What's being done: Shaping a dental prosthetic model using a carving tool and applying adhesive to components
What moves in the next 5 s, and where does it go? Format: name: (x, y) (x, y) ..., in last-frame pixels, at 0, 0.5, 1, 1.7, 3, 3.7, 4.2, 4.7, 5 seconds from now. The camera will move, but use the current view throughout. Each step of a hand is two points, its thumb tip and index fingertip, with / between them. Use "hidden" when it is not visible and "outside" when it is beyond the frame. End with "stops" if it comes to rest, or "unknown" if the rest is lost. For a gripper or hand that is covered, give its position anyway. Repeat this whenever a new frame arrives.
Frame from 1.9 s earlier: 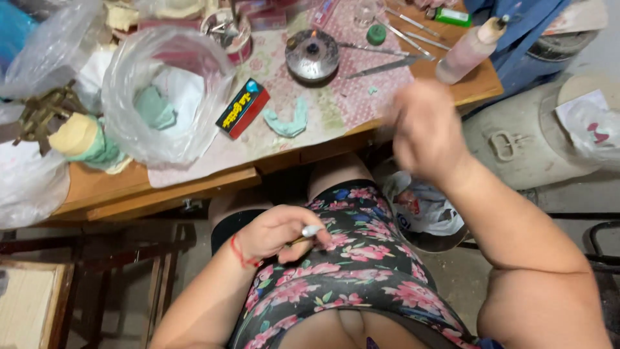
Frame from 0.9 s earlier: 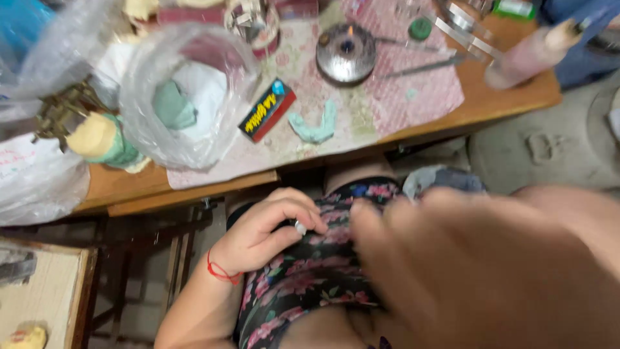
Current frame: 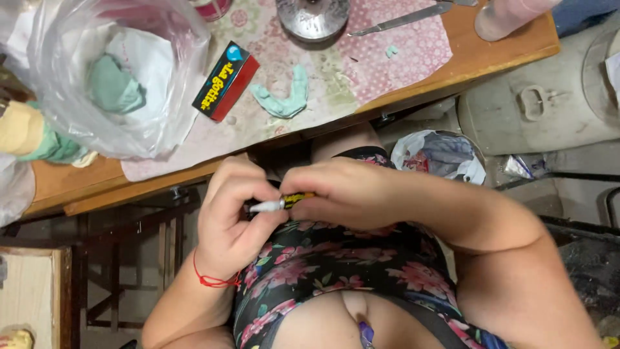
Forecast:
yellow and black glue tube: (291, 201) (302, 198) (312, 195) (321, 173) (378, 116) (386, 119) (371, 132) (367, 131) (402, 127)
mint green dental arch model: (285, 104) (285, 104) (285, 104) (285, 104) (284, 104) (301, 125) stops
left hand: (284, 208)/(277, 195) (298, 196)/(278, 209) (304, 182)/(280, 194) (309, 159)/(283, 179) (291, 130)/(249, 76) (314, 154)/(264, 93) (317, 156)/(268, 103) (318, 155)/(272, 102) (318, 156)/(272, 99)
right hand: (294, 216)/(288, 207) (309, 202)/(306, 210) (317, 196)/(311, 203) (309, 178)/(303, 163) (375, 124)/(383, 107) (386, 127)/(384, 110) (369, 137)/(369, 120) (370, 134)/(371, 117) (403, 132)/(405, 112)

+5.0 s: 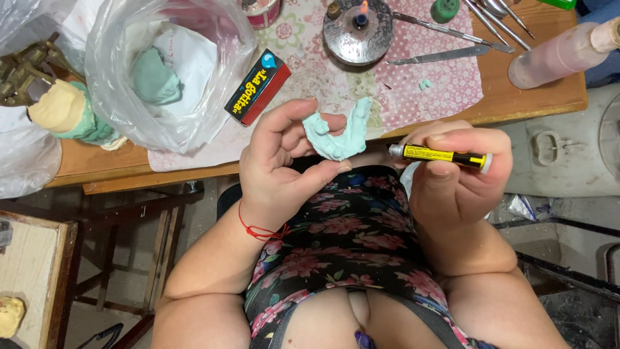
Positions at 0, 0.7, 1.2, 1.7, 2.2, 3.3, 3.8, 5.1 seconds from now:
yellow and black glue tube: (439, 156) (393, 165) (403, 165) (458, 166) (460, 143) (394, 162) (358, 188) (344, 207)
mint green dental arch model: (339, 142) (338, 141) (339, 141) (345, 140) (331, 122) (331, 114) stops
left hand: (345, 170)/(311, 109) (347, 168)/(309, 114) (349, 168)/(312, 115) (353, 164)/(318, 112) (330, 140)/(307, 100) (372, 156)/(369, 160) (349, 186)/(331, 189) (333, 219)/(317, 215)
right hand: (441, 161)/(442, 141) (392, 170)/(395, 152) (404, 170)/(407, 154) (446, 177)/(472, 158) (451, 154)/(480, 127) (392, 172)/(408, 156) (362, 204)/(368, 176) (345, 209)/(345, 198)

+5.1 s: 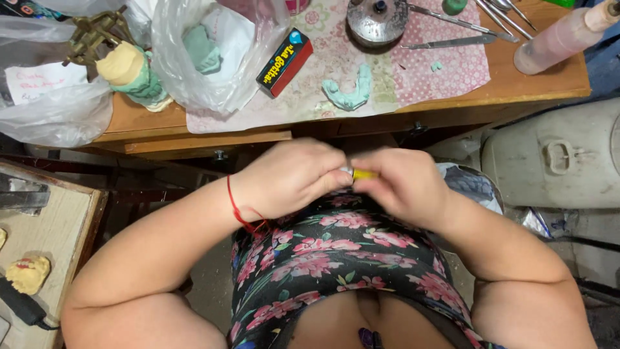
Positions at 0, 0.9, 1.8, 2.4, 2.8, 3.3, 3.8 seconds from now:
yellow and black glue tube: (361, 174) (390, 159) hidden hidden hidden hidden hidden
red and black La Gotita box: (285, 62) (293, 50) (291, 145) (284, 143) (293, 153) (295, 161) (302, 166)
small translucent glue cap: hidden (389, 155) hidden hidden (316, 146) hidden hidden
left hand: (352, 176)/(337, 178) (297, 70)/(274, 54) (291, 160)/(284, 132) (292, 161)/(278, 130) (302, 165)/(294, 133) (304, 167)/(299, 137) (313, 175)/(310, 143)
right hand: (361, 180)/(361, 171) (393, 158)/(378, 146) (313, 94)/(307, 82) (297, 115)/(294, 111) (316, 149)/(318, 141) (317, 149)/(313, 153) (326, 160)/(322, 161)

